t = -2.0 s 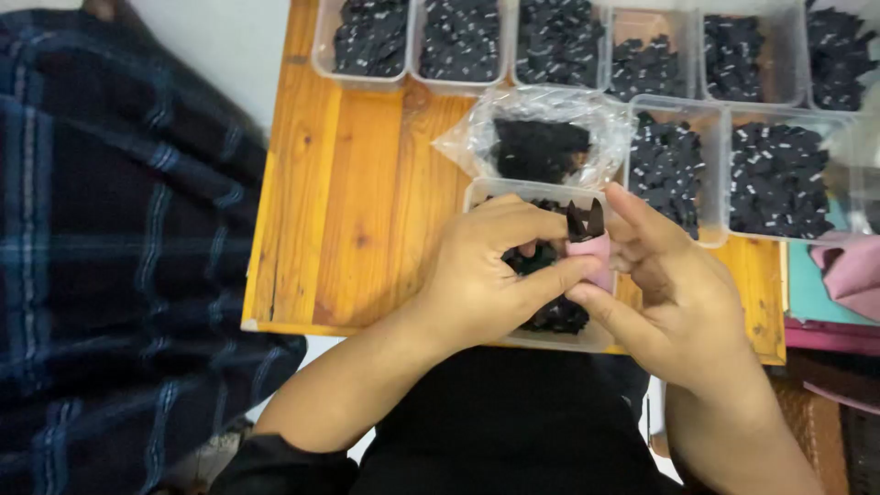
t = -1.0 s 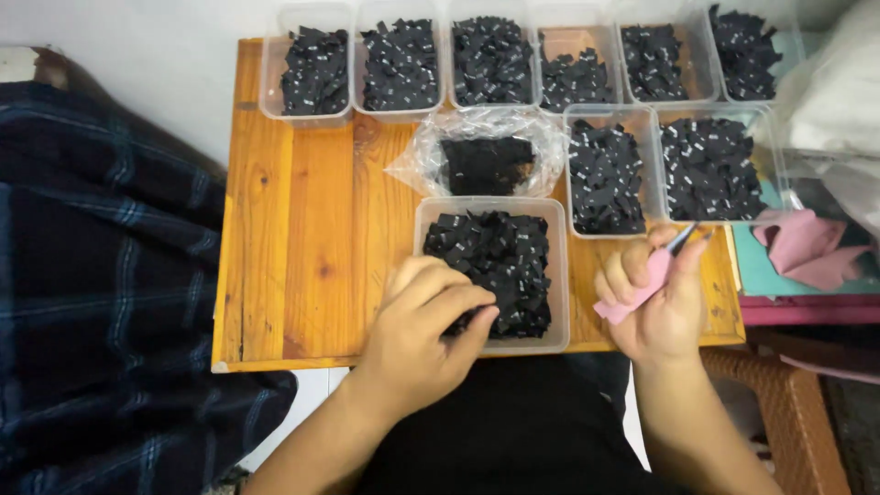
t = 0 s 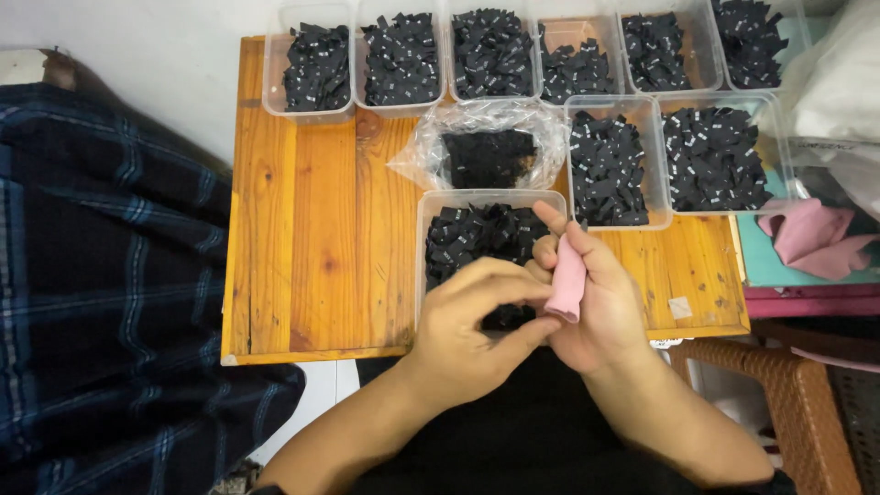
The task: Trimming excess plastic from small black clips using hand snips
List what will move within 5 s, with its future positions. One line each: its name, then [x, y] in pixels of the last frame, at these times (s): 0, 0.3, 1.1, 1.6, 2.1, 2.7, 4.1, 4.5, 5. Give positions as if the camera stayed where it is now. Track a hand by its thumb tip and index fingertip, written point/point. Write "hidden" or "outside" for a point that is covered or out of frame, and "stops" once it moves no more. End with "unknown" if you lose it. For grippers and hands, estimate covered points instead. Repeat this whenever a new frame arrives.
pink-handled thread snips: [568, 272] [589, 257] [566, 267] [566, 265] [561, 266] [541, 278] [529, 297] [552, 302] [574, 280]
left hand: [557, 319]/[551, 293] [526, 295]/[512, 281] [504, 284]/[499, 277] [506, 287]/[502, 285] [503, 289]/[494, 291] [506, 293]/[502, 259] [523, 294]/[527, 283] [540, 319]/[538, 305] [550, 329]/[555, 301]
right hand: [575, 227]/[539, 209] [606, 249]/[608, 190] [560, 274]/[578, 217] [560, 267]/[575, 217] [537, 282]/[572, 216] [541, 291]/[539, 252] [523, 302]/[533, 287] [527, 313]/[502, 268] [573, 268]/[519, 263]

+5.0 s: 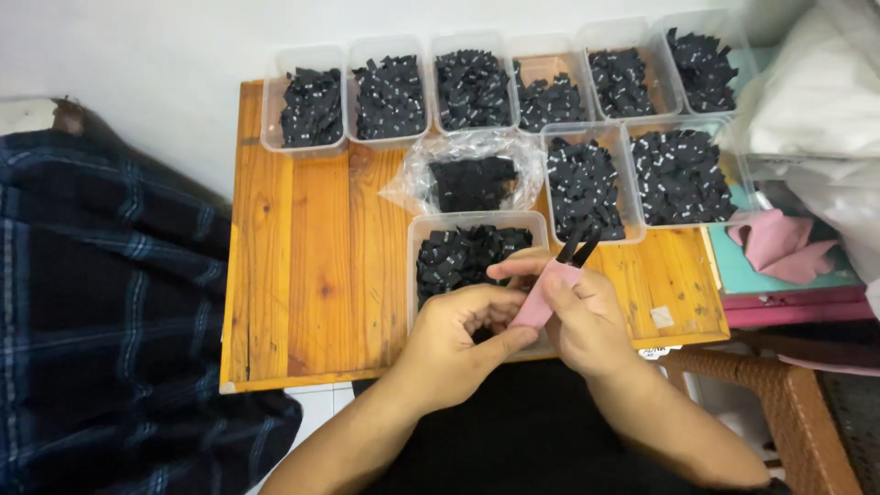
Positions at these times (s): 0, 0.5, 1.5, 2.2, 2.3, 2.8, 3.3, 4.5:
pink-handled thread snips: [553, 287] [596, 263] [599, 283] [596, 286] [596, 286] [606, 278] [531, 242] [541, 254]
small black piece with white print: hidden hidden hidden hidden hidden [464, 230] [494, 230] [515, 251]
left hand: [534, 334]/[538, 307] [495, 297]/[496, 278] [431, 250]/[440, 239] [436, 248]/[432, 249] [436, 246]/[431, 247] [463, 236]/[467, 234] [475, 215]/[481, 212] [509, 240]/[510, 228]
right hand: [550, 275]/[503, 275] [591, 246]/[564, 234] [567, 280]/[561, 271] [566, 277]/[561, 269] [567, 278]/[561, 270] [573, 272]/[570, 262] [486, 244]/[493, 235] [520, 242]/[513, 267]

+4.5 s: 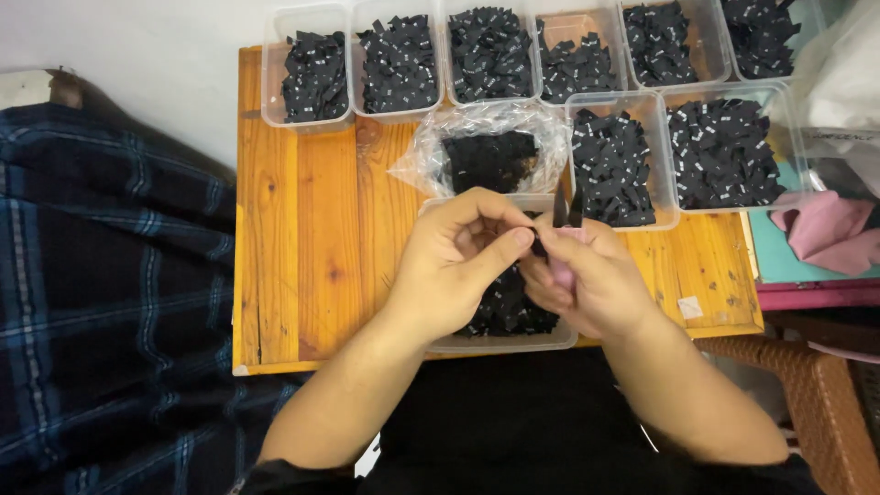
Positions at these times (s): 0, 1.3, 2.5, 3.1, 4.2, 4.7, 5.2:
pink-handled thread snips: [565, 245] [589, 278] [585, 305] [574, 302] [569, 302] [565, 287] [534, 228]
small black piece with white print: [536, 242] [528, 284] [519, 283] [515, 284] [516, 284] [510, 265] [478, 206]
left hand: [530, 232]/[532, 218] [516, 289]/[519, 277] [517, 292]/[508, 261] [515, 296]/[512, 277] [509, 289]/[515, 283] [505, 274]/[508, 269] [475, 214]/[480, 214]
right hand: [542, 231]/[533, 258] [540, 284]/[532, 273] [551, 302]/[558, 275] [542, 292]/[543, 277] [539, 290]/[540, 275] [532, 276]/[533, 260] [502, 223]/[503, 209]

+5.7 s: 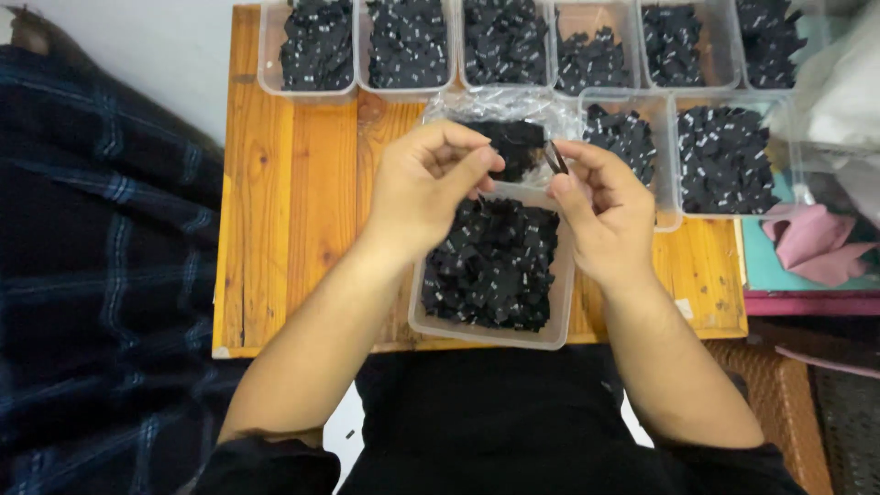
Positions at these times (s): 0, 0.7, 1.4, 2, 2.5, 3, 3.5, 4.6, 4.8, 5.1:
pink-handled thread snips: [564, 175] [531, 148] [539, 152] [538, 162] [530, 168] [530, 170] [535, 175] [537, 164] [543, 163] [533, 163]
small black piece with white print: [494, 150] [509, 135] [500, 136] [512, 142] [496, 136] [495, 141] [500, 146] [495, 139] stops
left hand: [490, 153]/[491, 143] [502, 141]/[504, 132] [494, 142]/[498, 134] [502, 137]/[507, 134] [490, 138]/[497, 137] [486, 139]/[495, 134] [492, 147]/[497, 138] [485, 141]/[487, 135] stops
right hand: [561, 171]/[561, 141] [529, 140]/[518, 118] [539, 149]/[521, 129] [532, 153]/[518, 149] [519, 170]/[523, 156] [518, 170]/[521, 158] [518, 172]/[523, 159] [531, 169]/[527, 153] [540, 163]/[525, 153] [528, 162]/[514, 145]

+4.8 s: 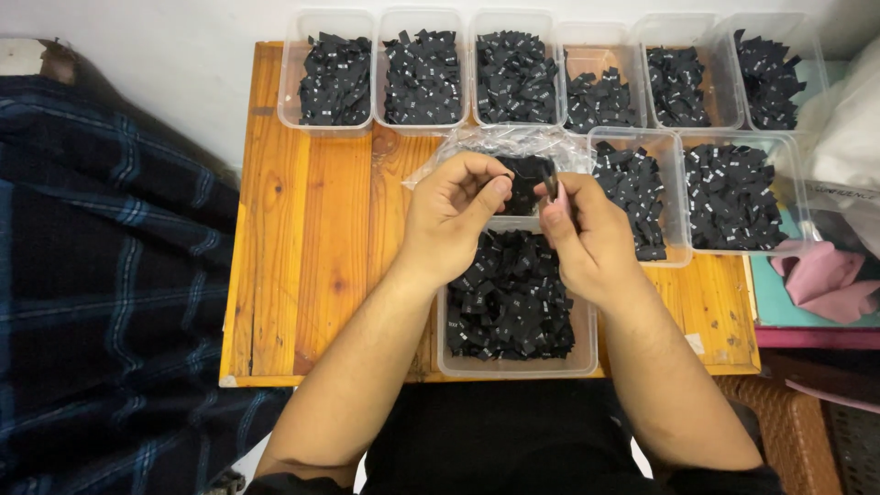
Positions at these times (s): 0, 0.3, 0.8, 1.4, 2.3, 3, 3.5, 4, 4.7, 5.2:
pink-handled thread snips: [560, 202] [550, 202] [540, 210] [538, 210] [540, 207] [538, 210] [540, 210] [548, 210] [557, 218] [556, 247]
left hand: [504, 179]/[506, 173] [502, 178]/[504, 171] [500, 175]/[500, 164] [497, 175]/[497, 167] [497, 175]/[499, 170] [508, 191]/[509, 187] [510, 193]/[510, 187] [512, 195]/[511, 179] [498, 185]/[507, 161] [504, 190]/[507, 160]
right hand: [556, 202]/[541, 192] [546, 201]/[531, 184] [530, 212]/[528, 205] [528, 213]/[528, 208] [533, 208]/[529, 205] [529, 210]/[528, 207] [531, 211]/[529, 212] [536, 211]/[538, 199] [530, 218]/[547, 206] [510, 240]/[535, 242]

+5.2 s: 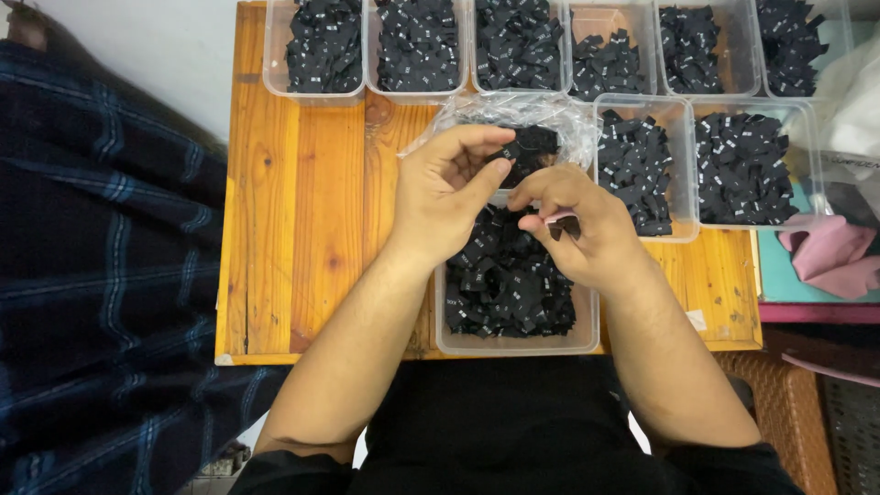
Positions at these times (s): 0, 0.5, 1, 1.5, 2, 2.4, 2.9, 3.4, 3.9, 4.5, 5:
pink-handled thread snips: [561, 221] [578, 197] [577, 183] [576, 185] [581, 185] [584, 184] [553, 171] [542, 167] [535, 176] stops
small black piece with white print: [510, 154] [515, 158] [518, 164] [507, 169] [529, 173] [533, 172] [515, 153] [510, 148] stops
left hand: [506, 161]/[509, 128] [509, 161]/[511, 135] [517, 169]/[517, 150] [505, 177]/[509, 132] [526, 179]/[523, 151] [525, 171]/[527, 158] [505, 153]/[510, 147] [499, 149]/[503, 141] stops
right hand: [512, 215]/[538, 216] [541, 177]/[539, 173] [551, 171]/[545, 164] [542, 176]/[540, 169] [544, 176]/[545, 171] [546, 173]/[544, 176] [554, 176]/[525, 164] [545, 167]/[523, 162] [532, 180]/[527, 177] [531, 181]/[528, 182] [533, 181]/[528, 186]

